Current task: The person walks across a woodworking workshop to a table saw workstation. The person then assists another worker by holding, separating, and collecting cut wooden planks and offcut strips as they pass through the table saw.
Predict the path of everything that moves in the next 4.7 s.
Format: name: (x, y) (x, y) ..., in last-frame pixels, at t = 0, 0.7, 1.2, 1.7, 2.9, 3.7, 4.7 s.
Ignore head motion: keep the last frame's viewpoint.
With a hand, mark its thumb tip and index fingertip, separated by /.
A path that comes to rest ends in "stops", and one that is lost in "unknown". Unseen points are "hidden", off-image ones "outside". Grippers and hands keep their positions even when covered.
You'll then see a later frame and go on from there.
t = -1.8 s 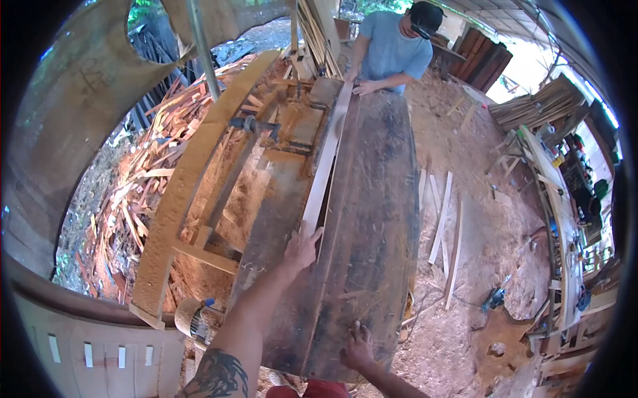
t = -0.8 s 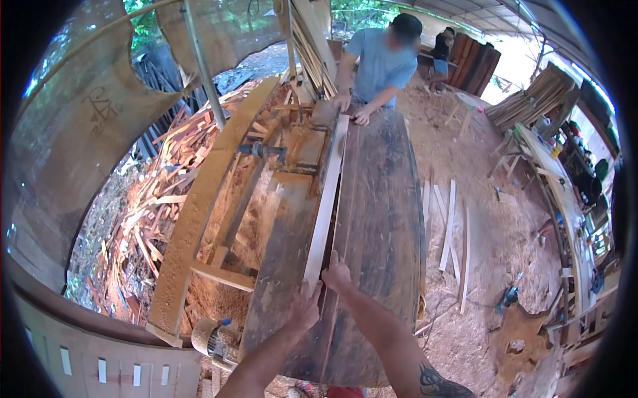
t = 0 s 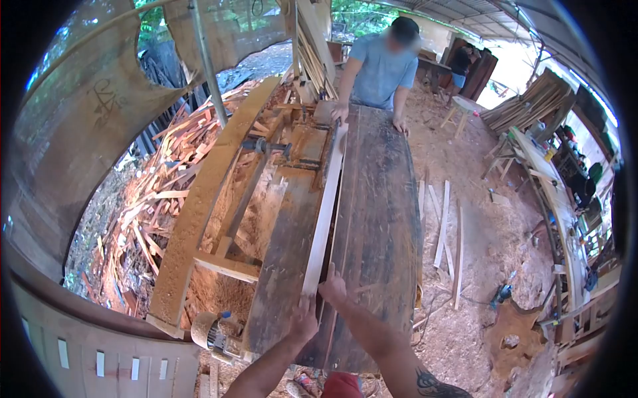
pale wooden plank: (326, 207) (317, 249) (300, 317) (289, 324) (474, 252) (429, 232) (429, 232)
thin wooden offcut strip: (337, 209) (340, 249) (365, 305) (454, 342) (467, 290) stops
left hand: (313, 317)/(311, 295) (302, 366)/(297, 347) outside outside (456, 322)/(436, 313) outside outside
right hand: (323, 283)/(335, 263) (323, 325)/(336, 306) (358, 372)/(363, 366) (439, 384)/(440, 382) outside outside outside/(374, 397)

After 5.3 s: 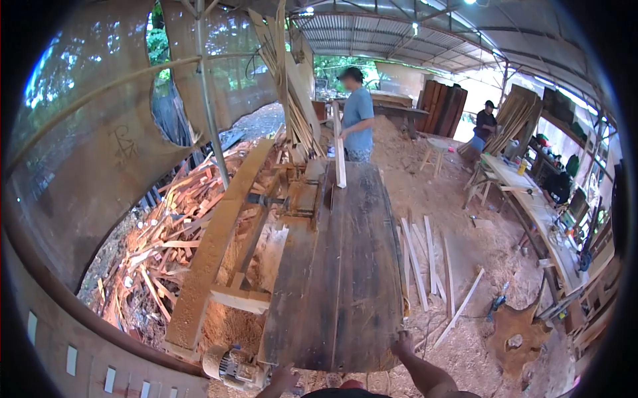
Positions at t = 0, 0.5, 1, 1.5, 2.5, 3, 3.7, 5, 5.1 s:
left hand: (300, 374)/(291, 365) (310, 373)/(300, 364) (313, 372)/(302, 363) (313, 374)/(302, 364) (314, 372)/(301, 364) (315, 373)/(301, 363) (315, 372)/(301, 363) (313, 370)/(301, 362) (311, 363)/(300, 354)
right hand: (394, 343)/(398, 334) (370, 349)/(381, 338) stops

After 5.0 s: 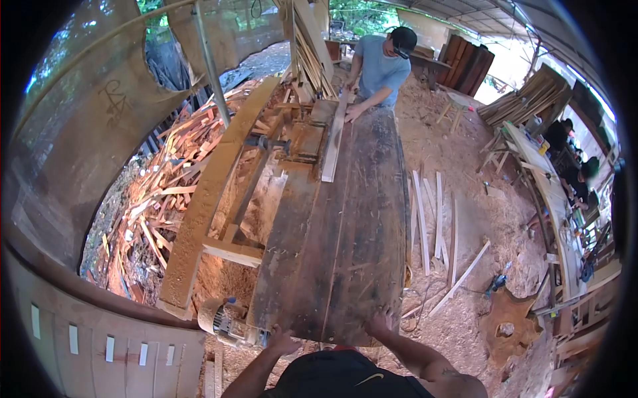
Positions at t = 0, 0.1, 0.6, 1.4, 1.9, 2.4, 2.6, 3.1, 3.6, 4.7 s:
pale wooden plank: (335, 135) (335, 135) (335, 135) (347, 145) (343, 148) (344, 152) (343, 152) (340, 159) (338, 168) (327, 205)
thin wooden offcut strip: hidden hidden hidden (340, 158) (339, 163) (339, 170) (340, 172) (341, 177) (340, 184) (375, 223)
left hand: (302, 342)/(291, 330) (299, 334)/(290, 321) (316, 233)/(313, 217) (323, 218)/(325, 201) (324, 232)/(331, 212) (322, 243)/(327, 226) (325, 240)/(324, 224) (324, 230)/(320, 209) (321, 244)/(316, 223) (314, 283)/(308, 261)
right hand: (366, 323)/(379, 311) (364, 325)/(377, 313) (368, 320)/(375, 314) (369, 318)/(376, 307) (358, 252)/(364, 240) (329, 220)/(337, 209) (331, 226)/(340, 212) (330, 232)/(341, 217) (329, 248)/(340, 231) (356, 309)/(367, 293)

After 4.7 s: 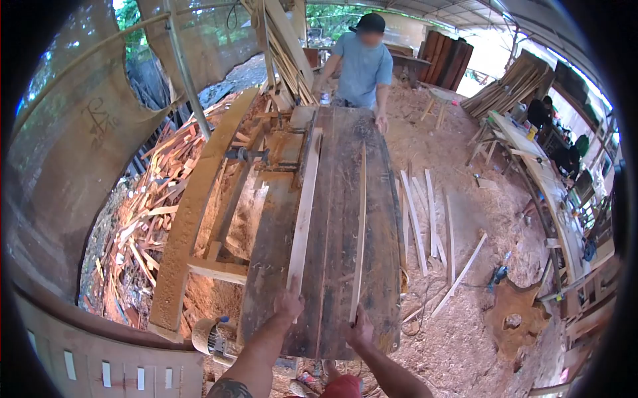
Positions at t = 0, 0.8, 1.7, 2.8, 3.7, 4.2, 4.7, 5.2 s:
pale wooden plank: (304, 214) (302, 249) (286, 283) (347, 290) (408, 246) stops
thin wooden offcut strip: (362, 229) (363, 278) (362, 310) (450, 333) (453, 378) (415, 305) hidden hidden
left hand: (302, 299)/(293, 275) (293, 369)/(282, 348) outside/(249, 394) outside (475, 316)/(460, 302) outside outside outside
right hand: (349, 323)/(360, 304) (349, 362)/(358, 346) (361, 381)/(364, 377) (437, 382)/(435, 385) outside (454, 394)/(454, 392) (132, 351)/(126, 318) outside/(319, 394)

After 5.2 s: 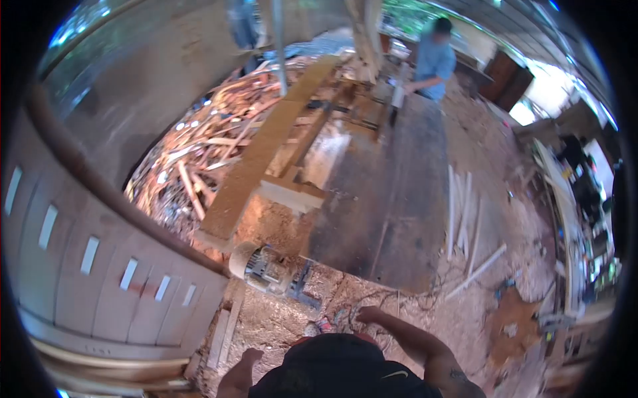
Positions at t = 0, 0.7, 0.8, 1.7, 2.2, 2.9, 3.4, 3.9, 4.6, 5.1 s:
pale wooden plank: (400, 90) (400, 90) (400, 90) (400, 90) (400, 90) (400, 90) (412, 117) (408, 118) (410, 121) (405, 129)
thin wooden offcut strip: hidden hidden hidden hidden hidden hidden hidden (401, 130) (398, 141) (396, 144)
left hand: (264, 355)/(259, 354) (296, 306)/(292, 310) (294, 311)/(290, 314) (303, 303)/(301, 307) (302, 306)/(300, 307) (342, 246)/(339, 245) (386, 174)/(386, 160) (383, 177)/(387, 164) (383, 186)/(387, 175) (384, 178)/(379, 169)
right hand: (356, 323)/(358, 320) (388, 332)/(390, 333) (395, 321)/(395, 323) (448, 261)/(448, 260) (428, 235)/(429, 233) (412, 232)/(413, 230) (404, 203)/(405, 203) (403, 191)/(403, 189) (387, 177)/(393, 168) (381, 187)/(388, 178)

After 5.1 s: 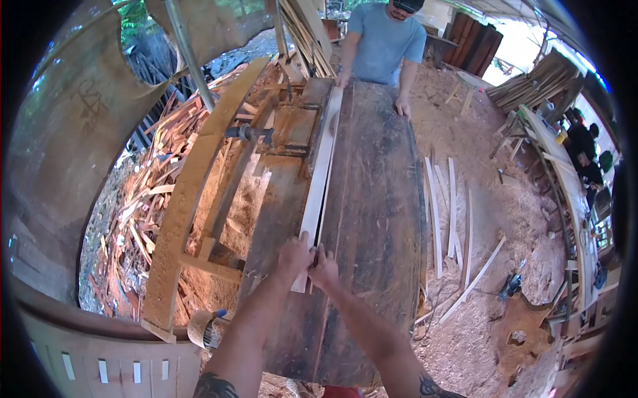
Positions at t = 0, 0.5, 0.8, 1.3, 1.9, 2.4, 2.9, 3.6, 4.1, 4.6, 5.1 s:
pale wooden plank: (320, 179) (313, 202) (311, 218) (304, 237) (298, 258) (278, 327) (248, 380) (255, 373) outside (470, 323) (483, 266)
thin wooden offcut strip: (327, 185) (324, 202) (324, 212) (325, 227) (322, 247) (337, 291) (324, 332) hidden hidden hidden hidden
left hand: (313, 249)/(304, 234) (308, 276)/(299, 263) (305, 290)/(297, 277) (302, 305)/(293, 288) (298, 330)/(288, 313) (285, 397)/(273, 380) outside outside outside (433, 386)/(422, 373) outside
right hand: (311, 262)/(322, 244) (307, 289)/(317, 271) (306, 302)/(319, 284) (305, 321)/(322, 299) (300, 341)/(319, 326) (332, 392)/(340, 382) outside outside outside outside outside

